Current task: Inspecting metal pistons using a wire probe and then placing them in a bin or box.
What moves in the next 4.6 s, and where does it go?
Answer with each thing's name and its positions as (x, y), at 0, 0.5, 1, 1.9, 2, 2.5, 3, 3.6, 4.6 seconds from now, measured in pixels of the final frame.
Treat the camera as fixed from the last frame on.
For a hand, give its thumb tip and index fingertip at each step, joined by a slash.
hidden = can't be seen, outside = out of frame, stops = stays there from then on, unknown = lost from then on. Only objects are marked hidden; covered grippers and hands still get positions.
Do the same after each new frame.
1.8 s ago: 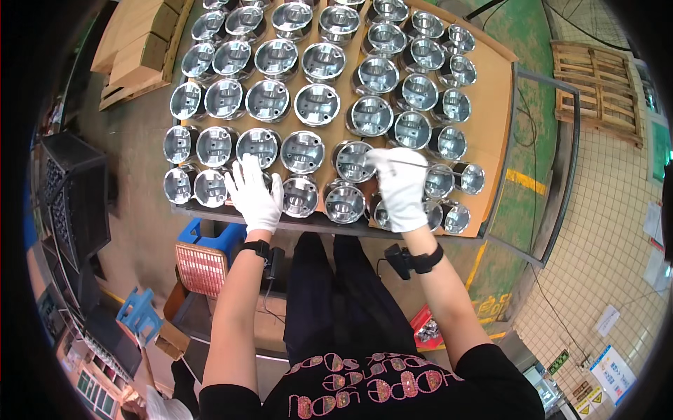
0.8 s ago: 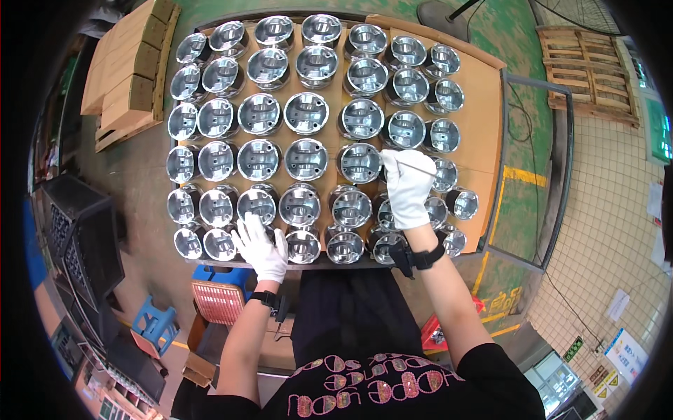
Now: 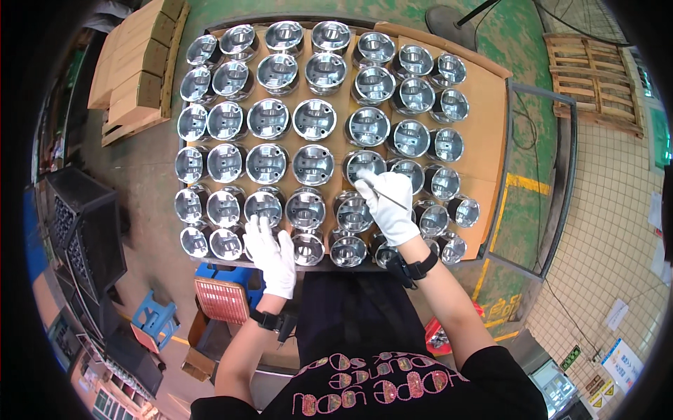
thin metal wire probe: (383, 194) (429, 129) (438, 116) (397, 137) (390, 136) (449, 88) (417, 82) (408, 66) (429, 35)
left hand: (285, 234)/(264, 217) (339, 145)/(328, 120) (334, 147)/(323, 121) unknown
right hand: (358, 183)/(362, 183) (405, 124)/(405, 128) (407, 109)/(406, 113) (366, 127)/(374, 130) (364, 129)/(372, 132) (417, 80)/(413, 90) (399, 76)/(402, 84) (387, 62)/(395, 72) (407, 33)/(412, 44)

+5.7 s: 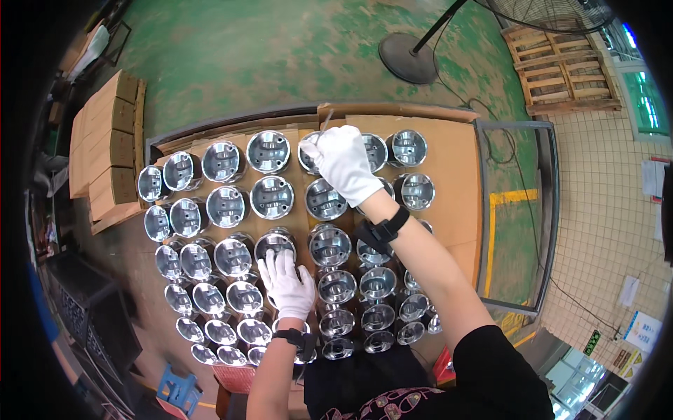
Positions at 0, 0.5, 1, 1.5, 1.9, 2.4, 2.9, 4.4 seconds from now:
thin metal wire probe: (322, 130) (416, 188) (459, 349) (497, 404) (436, 364) (421, 360) (420, 352) (387, 351)
left hand: (302, 269)/(289, 251) (302, 265)/(289, 249) (313, 308)/(295, 292) (358, 354)/(345, 349) (347, 344)/(341, 335) (351, 318)/(338, 306) (351, 317)/(338, 306) unknown
right hand: (304, 147)/(318, 149) (406, 193)/(396, 196) (449, 344)/(441, 340) (456, 410)/(451, 406) (414, 366)/(417, 361) (401, 358)/(403, 355) (400, 351)/(402, 348) (375, 350)/(378, 348)

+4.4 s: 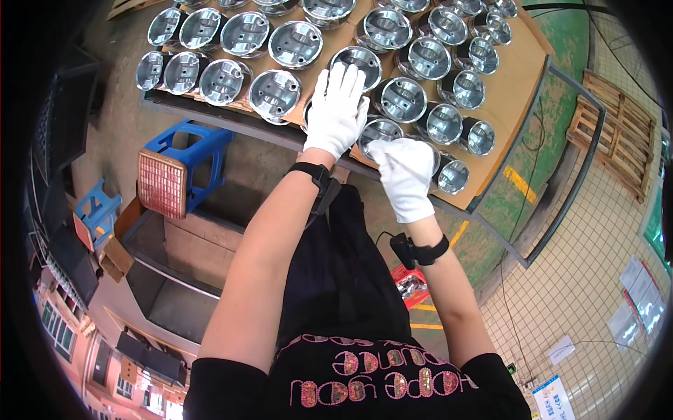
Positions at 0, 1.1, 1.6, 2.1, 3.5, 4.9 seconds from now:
thin metal wire probe: (391, 157) (483, 112) (472, 114) (469, 112) (505, 83) (513, 49)
right hand: (377, 146)/(381, 149) (445, 91)/(437, 94) (442, 98)/(439, 104) (439, 96)/(436, 103) (470, 56)/(467, 65) (490, 29)/(488, 40)

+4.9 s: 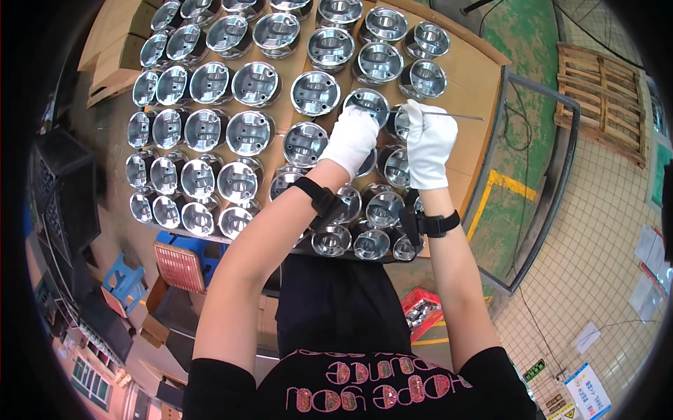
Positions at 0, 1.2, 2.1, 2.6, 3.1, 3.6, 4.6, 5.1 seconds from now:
thin metal wire probe: (436, 113) (393, 123) (439, 77) (448, 33) (447, 46) (405, 59) (453, 12) (432, 2)
left hand: (365, 131)/(368, 124) (336, 112)/(332, 86) (332, 119)/(327, 97) unknown
right hand: (405, 103)/(408, 112) (361, 115)/(368, 122) (409, 66)/(410, 72) (414, 30)/(419, 41) (400, 38)/(403, 48) (373, 55)/(379, 60) (413, 3)/(414, 16) outside/(405, 12)

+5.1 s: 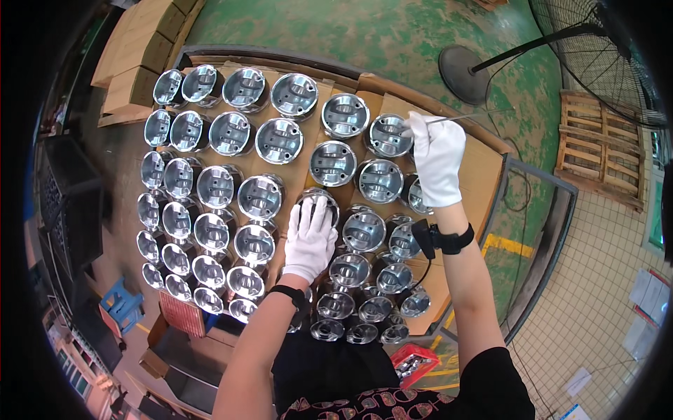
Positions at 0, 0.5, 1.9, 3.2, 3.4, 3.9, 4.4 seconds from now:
thin metal wire probe: (442, 120) (444, 132) (479, 141) (462, 147) (499, 169) (570, 360) (576, 318)
right hand: (410, 116)/(412, 128) (407, 130)/(412, 142) (470, 133)/(467, 144) (436, 144)/(441, 154) (496, 161)/(484, 159) (548, 371)/(526, 363) (544, 306)/(540, 299)

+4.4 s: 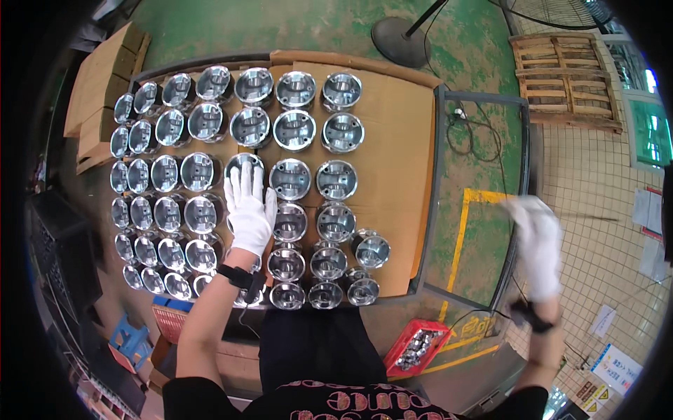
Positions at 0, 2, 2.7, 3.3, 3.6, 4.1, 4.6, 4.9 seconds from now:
thin metal wire probe: (563, 214) (378, 126) (378, 129) (392, 160) (387, 156) (364, 156) (357, 178) (396, 212)
left hand: (270, 191)/(255, 168) (269, 202)/(254, 179) (270, 199)/(255, 177) (261, 260)/(243, 241) (267, 270)/(250, 252) stops
right hand: (513, 208)/(507, 203) (345, 126)/(352, 133) (355, 127)/(358, 135) (362, 160)/(369, 170) (362, 157)/(369, 165) (339, 160)/(348, 165) (335, 185)/(343, 186) (368, 211)/(370, 210)

